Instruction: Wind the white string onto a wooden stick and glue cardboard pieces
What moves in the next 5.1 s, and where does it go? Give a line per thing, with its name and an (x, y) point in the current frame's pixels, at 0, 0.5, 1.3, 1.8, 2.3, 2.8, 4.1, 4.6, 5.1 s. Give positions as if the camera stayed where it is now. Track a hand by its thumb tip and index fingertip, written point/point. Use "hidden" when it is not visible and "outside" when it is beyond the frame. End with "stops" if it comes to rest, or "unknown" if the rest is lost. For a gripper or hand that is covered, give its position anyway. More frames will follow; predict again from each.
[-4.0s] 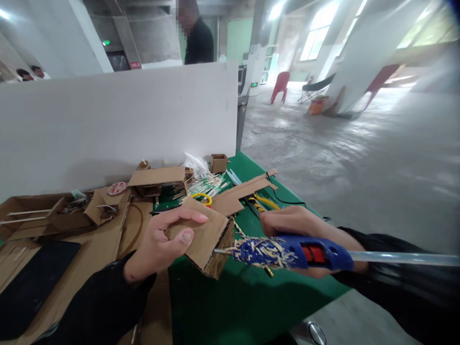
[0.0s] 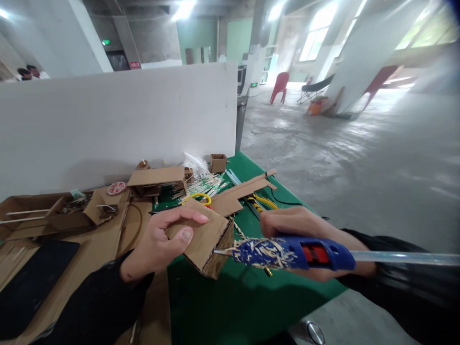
blue hot glue gun: (292, 254) (294, 248) (294, 240) (294, 236) (295, 231) (299, 230) (254, 146) (248, 157) (251, 160)
right hand: (278, 263)/(288, 250) (277, 256)/(290, 246) (275, 245)/(297, 240) (275, 242)/(301, 236) (278, 237)/(301, 235) (278, 233)/(287, 236) (250, 155)/(250, 155) (245, 162)/(246, 159) (260, 166)/(262, 163)

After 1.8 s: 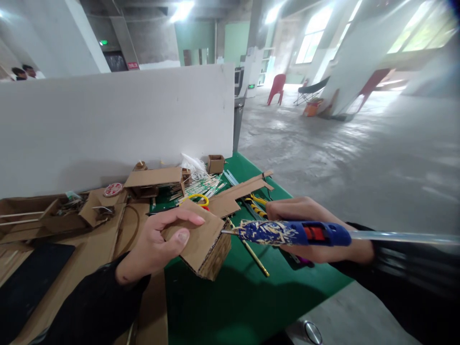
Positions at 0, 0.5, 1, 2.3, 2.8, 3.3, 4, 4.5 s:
blue hot glue gun: (292, 234) (292, 228) (296, 228) (251, 146) (246, 157) (248, 160) (243, 169) (293, 131)
right hand: (273, 240)/(299, 234) (276, 234)/(298, 232) (276, 231)/(285, 233) (247, 155)/(248, 155) (243, 162)/(244, 159) (258, 166)/(259, 163) (247, 171)/(247, 169) (286, 143)/(285, 141)

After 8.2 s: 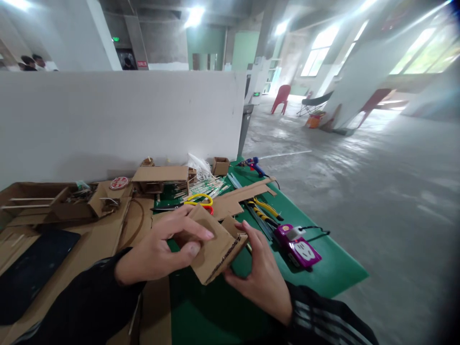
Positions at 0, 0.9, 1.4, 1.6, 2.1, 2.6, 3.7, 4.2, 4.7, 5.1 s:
left hand: (197, 242)/(209, 240) (173, 255)/(186, 244) (172, 261)/(182, 255) (171, 261)/(181, 255) (168, 263)/(185, 253) (168, 275)/(188, 261) (173, 273)/(195, 269) (174, 271)/(191, 263) stops
right hand: (232, 260)/(241, 222) (227, 250)/(211, 236) (225, 256)/(204, 247) (224, 263)/(204, 249) (221, 275)/(203, 254) (212, 284)/(200, 298) (246, 276)/(249, 287) (224, 250)/(219, 245) stops

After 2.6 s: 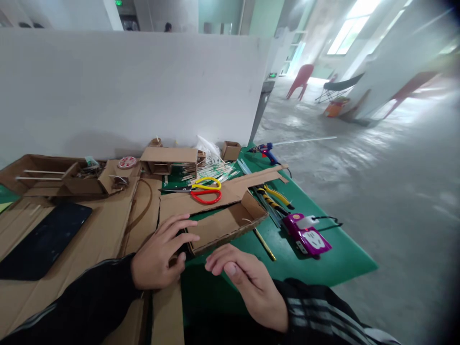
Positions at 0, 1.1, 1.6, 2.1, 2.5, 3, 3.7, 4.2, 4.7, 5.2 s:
left hand: (178, 252)/(199, 240) (183, 250)/(206, 248) (184, 249)/(201, 242) (184, 249)/(200, 243) (185, 249)/(200, 243) (185, 249)/(201, 243) (182, 248)/(198, 234) (182, 242)/(185, 213) (182, 241)/(187, 218) (182, 241)/(189, 217)
right hand: (227, 265)/(213, 276) (259, 259)/(261, 269) (236, 233)/(230, 228) stops

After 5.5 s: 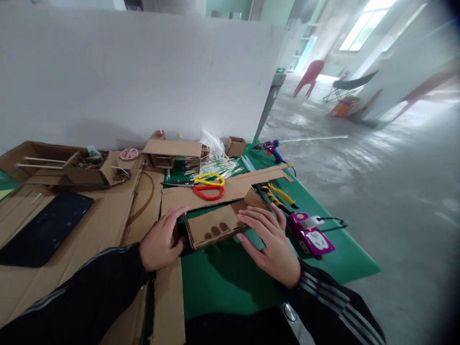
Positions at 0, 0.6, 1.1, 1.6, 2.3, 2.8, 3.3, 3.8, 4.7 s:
white string spool with loose tangle: (213, 145) (213, 145) (202, 136) (201, 136) (323, 201) (239, 271) (236, 266) stops
left hand: (178, 236)/(189, 209) (173, 228)/(180, 203) (168, 222)/(175, 201) (168, 222)/(175, 201) (172, 222)/(176, 205) (178, 227)/(182, 207) (176, 225)/(180, 205) (196, 242)/(197, 214) (187, 247)/(202, 224)
right hand: (241, 232)/(237, 219) (264, 180)/(258, 181) (205, 139)/(207, 136) (203, 139)/(205, 136) (321, 207)/(305, 171) (261, 275)/(236, 248) (256, 269)/(233, 238) (258, 270)/(237, 236) (256, 274)/(237, 237)

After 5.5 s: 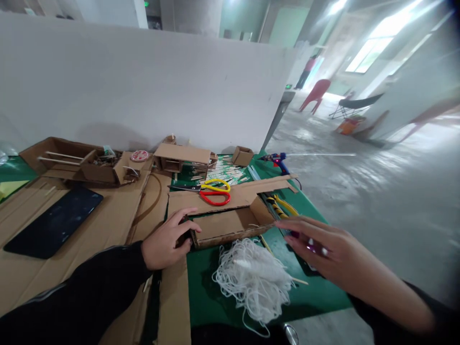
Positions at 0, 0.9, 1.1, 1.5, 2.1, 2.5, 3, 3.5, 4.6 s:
long open cardboard tray: (231, 223) (221, 212) (195, 200) (159, 202) (160, 202) (165, 201) stops
white string spool with loose tangle: (253, 278) (253, 278) (253, 278) (253, 278) (253, 278) (253, 278) (249, 276) (229, 259) (225, 241)
left hand: (185, 238)/(200, 233) (176, 229)/(193, 220) (151, 214)/(165, 206) (124, 212)/(137, 205) (122, 216)/(138, 203) (112, 211)/(127, 196) (212, 277)/(222, 249) (232, 254)/(228, 242) (237, 231)/(239, 242)
right hand: (286, 242)/(271, 224) (243, 222)/(239, 218) (210, 205)/(209, 203) (168, 203)/(173, 203) (169, 208)/(170, 204) (192, 204)/(189, 195) (267, 295)/(254, 245) (233, 257)/(226, 243) (234, 230)/(229, 213)

